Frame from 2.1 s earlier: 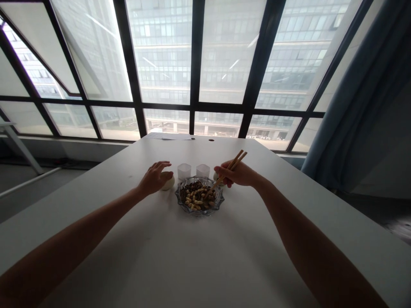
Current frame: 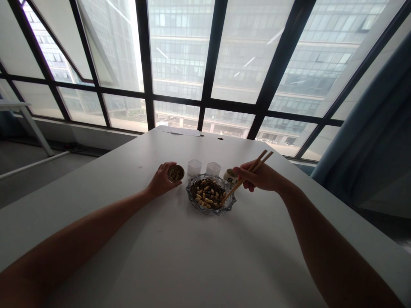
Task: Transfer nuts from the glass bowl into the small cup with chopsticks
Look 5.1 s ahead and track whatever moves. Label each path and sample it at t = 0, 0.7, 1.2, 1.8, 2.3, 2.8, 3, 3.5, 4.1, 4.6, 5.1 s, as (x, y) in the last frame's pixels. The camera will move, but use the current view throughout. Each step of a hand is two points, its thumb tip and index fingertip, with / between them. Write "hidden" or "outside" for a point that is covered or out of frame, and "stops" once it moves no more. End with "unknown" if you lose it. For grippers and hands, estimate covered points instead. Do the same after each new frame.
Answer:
wooden chopsticks: (245, 177) (245, 177) (248, 172) (256, 164) (262, 160) (271, 157) (270, 158) (259, 163) (246, 170) (245, 170) (248, 167)
translucent plastic cup: (195, 168) (195, 168) (195, 168) (198, 159) (197, 163) (196, 167) stops
translucent plastic cup: (213, 169) (213, 169) (213, 169) (213, 169) (213, 169) (220, 162) (220, 161) (215, 167) stops
small nut: hidden hidden hidden hidden (222, 169) (229, 157) (227, 157) hidden hidden hidden hidden
left hand: (180, 181)/(177, 164) (181, 177)/(173, 165) (190, 171)/(184, 157) (195, 168)/(200, 151) (208, 170)/(203, 154) (215, 168)/(222, 151) (216, 168)/(222, 148) (215, 172)/(215, 154) (187, 176)/(189, 171) (181, 178)/(173, 162) (179, 181)/(173, 163)
right hand: (231, 171)/(241, 184) (230, 170)/(240, 183) (237, 160)/(244, 174) (250, 149)/(252, 163) (259, 146)/(258, 158) (270, 141)/(262, 156) (266, 143)/(257, 157) (258, 145)/(251, 163) (232, 162)/(235, 175) (232, 163)/(236, 175) (240, 153)/(243, 168)

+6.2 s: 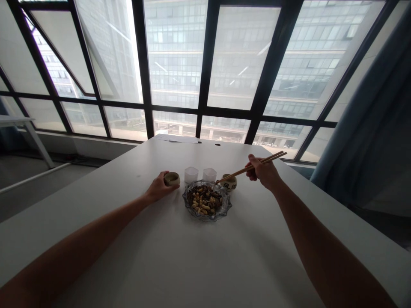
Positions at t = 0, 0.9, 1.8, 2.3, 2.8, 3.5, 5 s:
wooden chopsticks: (252, 168) (261, 161) (274, 161) (268, 162) (270, 161) (227, 180) (244, 168)
small nut: (217, 181) (220, 166) (241, 176) hidden hidden hidden hidden
left hand: (178, 184)/(169, 172) (192, 176)/(196, 160) (227, 190)/(230, 175) (229, 189)/(234, 173) (231, 190)/(230, 178) (180, 173)/(182, 169) (179, 185)/(172, 170)
right hand: (244, 151)/(246, 167) (261, 144)/(254, 160) (266, 149)/(267, 161) (256, 150)/(259, 164) (258, 145)/(259, 164) (215, 172)/(221, 183) (240, 152)/(240, 166)

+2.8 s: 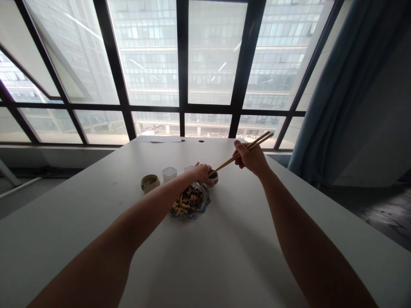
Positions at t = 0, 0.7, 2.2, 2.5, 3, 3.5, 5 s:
wooden chopsticks: (241, 153) (203, 176) (220, 162) (219, 160) (177, 170) (196, 183) (215, 170)
left hand: (213, 186)/(212, 173) (159, 175)/(161, 170) (160, 188)/(151, 172) (160, 187)/(151, 172) (164, 188)/(156, 173) (163, 187)/(156, 175) (162, 179)/(155, 167)
right hand: (229, 139)/(233, 157) (189, 170)/(199, 180) (215, 147)/(217, 161) (216, 145)/(216, 160) (168, 161)/(175, 172) (186, 176)/(194, 187) (208, 159)/(210, 171)

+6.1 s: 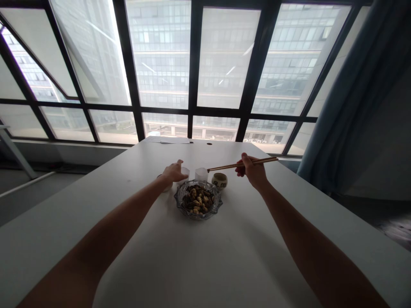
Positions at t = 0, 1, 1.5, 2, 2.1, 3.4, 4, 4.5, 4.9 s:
wooden chopsticks: (243, 164) (262, 161) (256, 162) (224, 182) (220, 182) (229, 171) (214, 169) (219, 175) (224, 170)
left hand: (188, 176)/(183, 162) (219, 185)/(223, 169) (223, 188)/(219, 173) (203, 173)/(204, 166) (189, 174)/(190, 171) (171, 189)/(167, 172) (174, 190)/(169, 174) (171, 184)/(164, 173) (168, 183)/(161, 171)
right hand: (240, 150)/(238, 163) (257, 148)/(253, 162) (249, 149)/(247, 165) (212, 174)/(219, 186) (208, 174)/(213, 186) (229, 157)/(225, 171) (205, 158)/(206, 172) (207, 169)/(214, 182) (215, 159)/(218, 173)

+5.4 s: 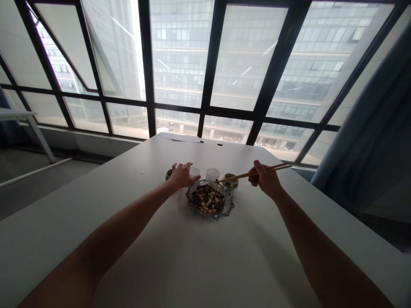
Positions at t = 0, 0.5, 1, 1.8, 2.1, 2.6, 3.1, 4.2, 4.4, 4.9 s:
wooden chopsticks: (254, 173) (256, 171) (259, 171) (272, 171) (274, 171) (274, 172) (274, 169) (230, 186) (230, 183) (234, 181)
translucent plastic cup: (195, 174) (197, 166) (193, 174) stops
small nut: (217, 181) (217, 175) (220, 174) (234, 169) (237, 172) hidden hidden hidden hidden hidden
left hand: (199, 177)/(193, 165) (195, 174)/(200, 158) (203, 175)/(197, 162) (214, 177)/(214, 161) (228, 181)/(225, 165) (230, 191)/(233, 176) (231, 189)/(232, 173) (193, 190)/(195, 188) stops
right hand: (254, 159)/(250, 172) (258, 157)/(252, 170) (260, 156)/(255, 170) (275, 156)/(270, 168) (272, 155)/(269, 169) (268, 157)/(265, 172) (273, 153)/(265, 170) (223, 173)/(225, 188) (222, 172)/(224, 185) (226, 171)/(228, 183)

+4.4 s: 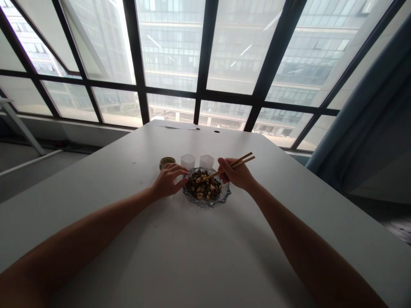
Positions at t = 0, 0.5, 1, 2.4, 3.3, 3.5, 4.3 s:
wooden chopsticks: (226, 169) (231, 167) (247, 158) (268, 156) (247, 164) (252, 162) (272, 150)
left hand: (187, 178)/(190, 177) (187, 178)/(189, 178) (187, 177)/(188, 177) (230, 173)/(227, 157) (229, 173)/(227, 162) (229, 174)/(229, 157) (228, 173)/(232, 157)
right hand: (217, 158)/(219, 172) (222, 157)/(224, 170) (248, 141)/(244, 156) (265, 138)/(262, 156) (233, 154)/(239, 168) (244, 147)/(246, 164) (271, 134)/(264, 151)

